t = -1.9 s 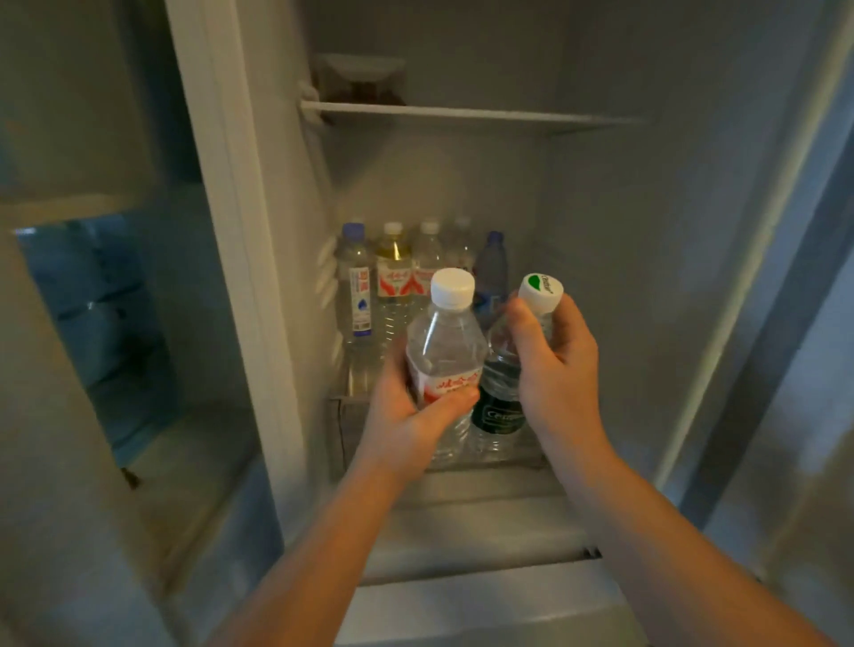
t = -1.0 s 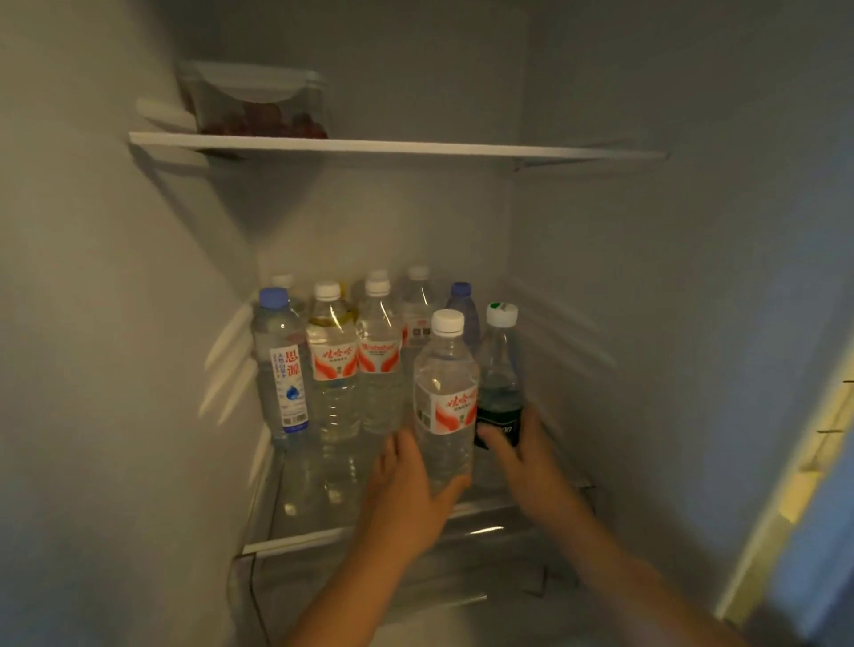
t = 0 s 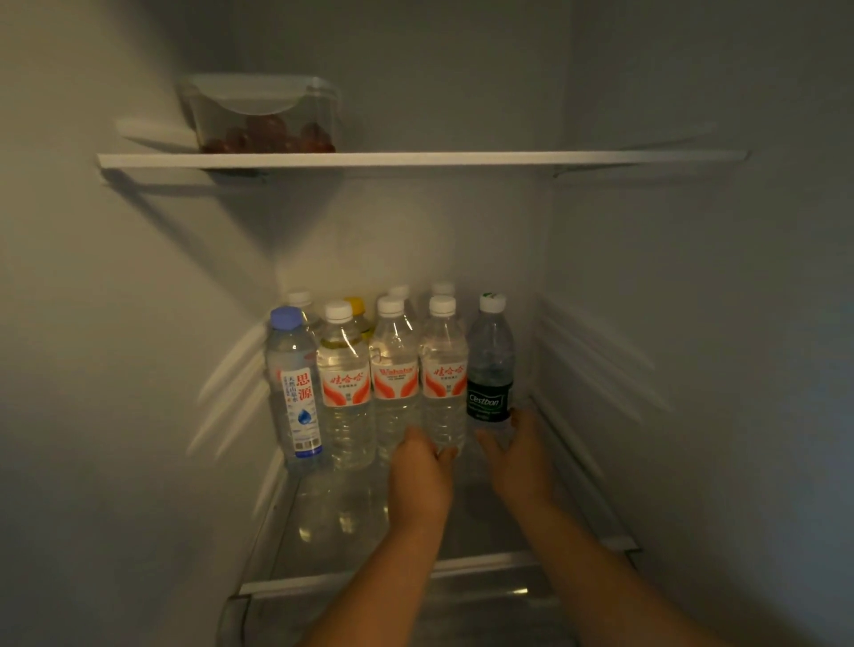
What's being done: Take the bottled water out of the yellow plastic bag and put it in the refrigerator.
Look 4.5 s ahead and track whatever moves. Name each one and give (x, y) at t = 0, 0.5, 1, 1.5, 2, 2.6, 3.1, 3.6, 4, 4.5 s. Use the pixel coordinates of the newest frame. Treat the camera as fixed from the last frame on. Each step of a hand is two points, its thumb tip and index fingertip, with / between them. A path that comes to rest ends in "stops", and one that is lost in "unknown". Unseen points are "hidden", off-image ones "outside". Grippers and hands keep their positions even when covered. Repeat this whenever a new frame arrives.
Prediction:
left hand: (451, 446)/(435, 451) (426, 550)/(402, 518) outside unknown
right hand: (472, 430)/(496, 412) (475, 525)/(496, 480) outside outside unknown

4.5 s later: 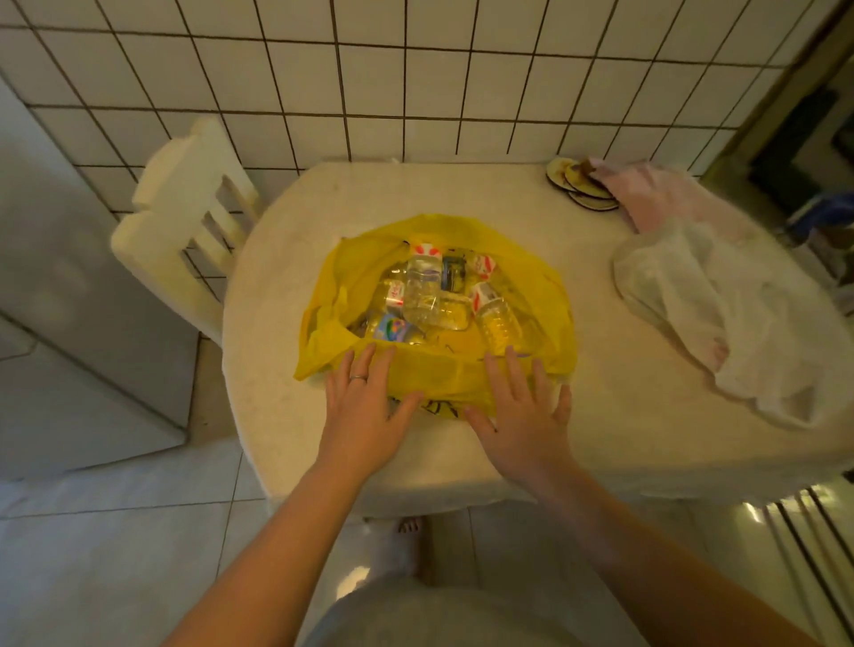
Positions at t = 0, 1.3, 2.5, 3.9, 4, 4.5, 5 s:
clear water bottle with white cap and red-white label: (423, 277) (409, 269) (381, 400) hidden hidden outside outside
bluish water bottle with purple-blue cap and label: (396, 330) (413, 321) (515, 403) hidden hidden outside outside
left hand: (422, 387)/(390, 345) (418, 268)/(387, 247) (421, 452)/(384, 386) unknown
right hand: (464, 401)/(490, 350) (434, 335)/(435, 332) (526, 328)/(535, 339) unknown

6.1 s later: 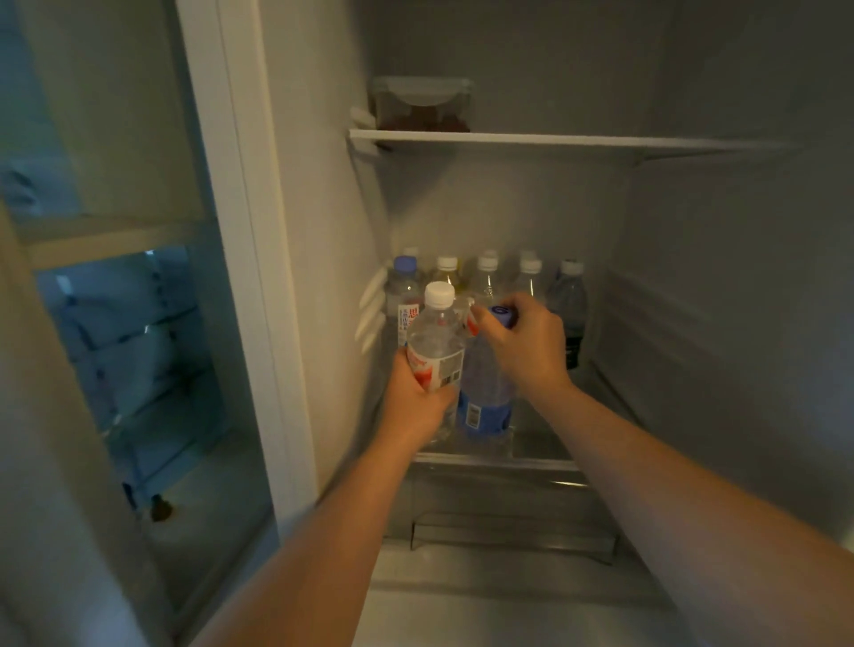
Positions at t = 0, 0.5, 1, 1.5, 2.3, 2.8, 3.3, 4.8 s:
clear water bottle with white cap and red-white label: (435, 360) (426, 359) (399, 337) (397, 335) (397, 335) (397, 335) hidden hidden
bluish water bottle with purple-blue cap and label: (487, 380) (481, 381) (445, 359) (442, 355) (442, 355) (442, 355) (442, 355) hidden
left hand: (463, 386)/(430, 345) (445, 420)/(409, 394) (405, 403)/(408, 401) (434, 415)/(426, 409) outside/(419, 598) outside unknown
right hand: (477, 305)/(495, 319) (479, 395)/(487, 370) (444, 408)/(448, 393) (469, 433)/(487, 391) (518, 640)/(541, 559) outside unknown

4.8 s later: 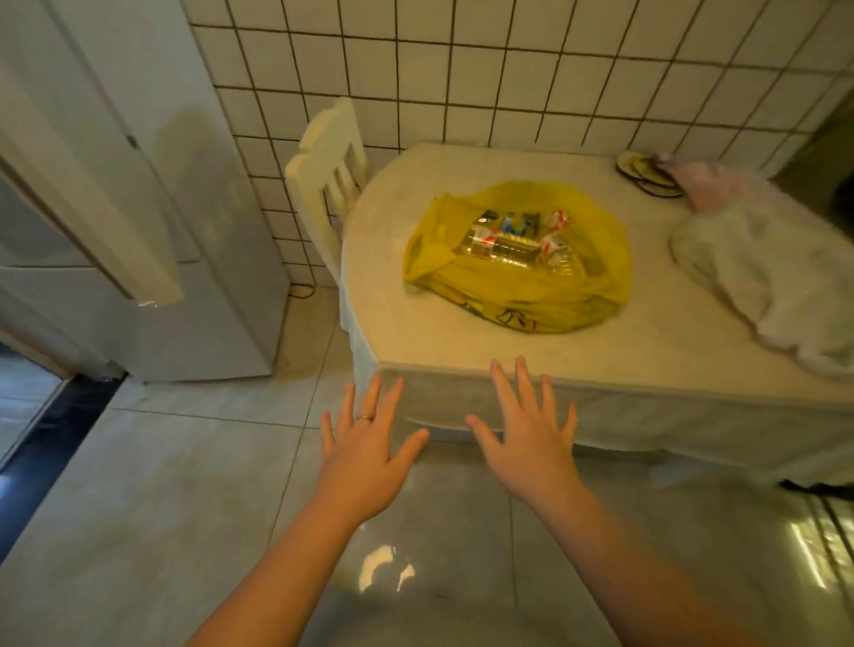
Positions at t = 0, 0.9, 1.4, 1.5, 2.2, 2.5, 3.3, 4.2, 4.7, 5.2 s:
water bottle with red cap: hidden hidden (478, 282) (478, 282) (480, 294) (485, 281) (500, 262) (228, 425) outside outside
clear water bottle with white cap and red-white label: (502, 245) (502, 245) (502, 245) (492, 242) (500, 247) (520, 235) (587, 237) (349, 372) outside outside
left hand: (423, 426)/(396, 374) (523, 270)/(505, 260) (470, 268)/(454, 262) (466, 265)/(441, 247) (463, 301)/(473, 280) (467, 283)/(474, 266) (501, 272)/(493, 285) (282, 453)/(263, 427) outside outside
right hand: (469, 410)/(498, 355) (560, 261)/(572, 230) (514, 252)/(510, 226) (506, 253)/(503, 227) (506, 259)/(513, 244) (524, 244)/(536, 237) (580, 254)/(558, 255) (332, 383)/(335, 383) outside outside

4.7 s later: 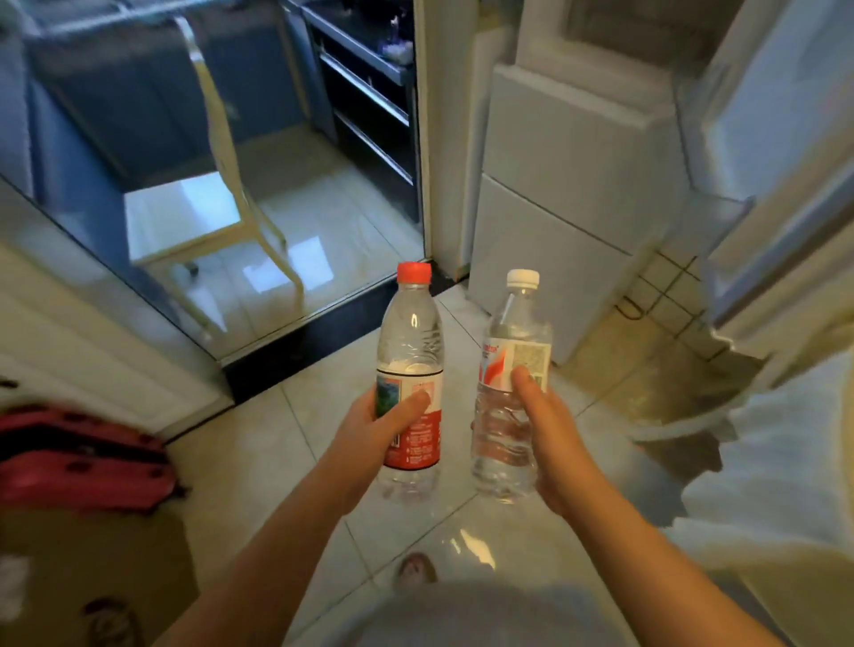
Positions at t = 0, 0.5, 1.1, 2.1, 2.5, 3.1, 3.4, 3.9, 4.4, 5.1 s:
water bottle with red cap: (410, 384) (355, 203) (456, 8) outside outside outside outside outside stops
clear water bottle with white cap and red-white label: (512, 387) (417, 215) (502, 16) outside outside outside outside outside outside outside
left hand: (424, 400)/(423, 382) (371, 219)/(367, 211) (475, 29)/(465, 18) outside outside outside outside outside (634, 6)/outside (546, 67)/(542, 40)
right hand: (515, 363)/(491, 371) (423, 193)/(408, 207) (501, 11)/(501, 27) outside outside outside outside outside outside (587, 55)/(620, 29)

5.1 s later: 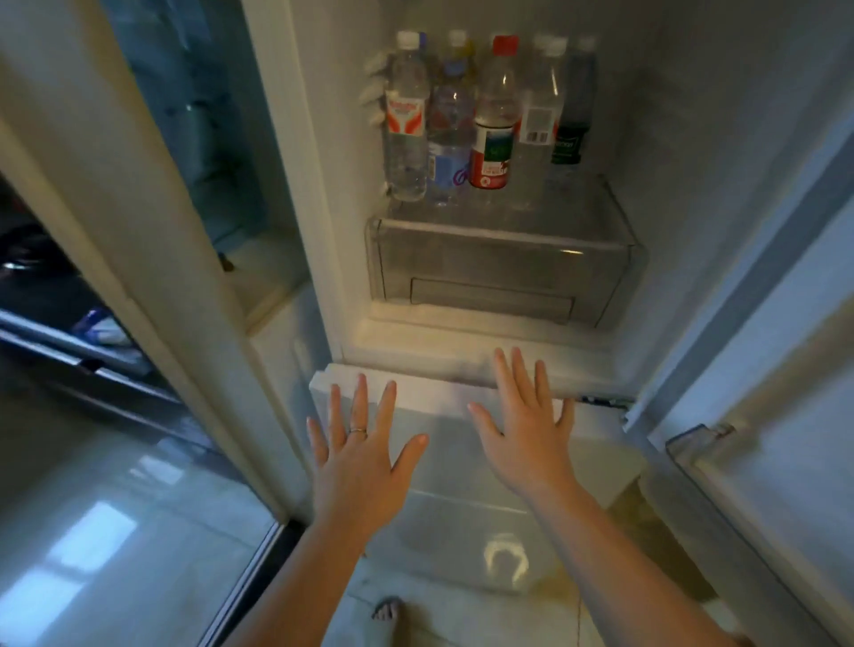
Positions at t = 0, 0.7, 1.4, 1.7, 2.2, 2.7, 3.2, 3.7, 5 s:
left hand: (420, 434)/(385, 379) outside unknown
right hand: (475, 398)/(500, 347) outside outside unknown

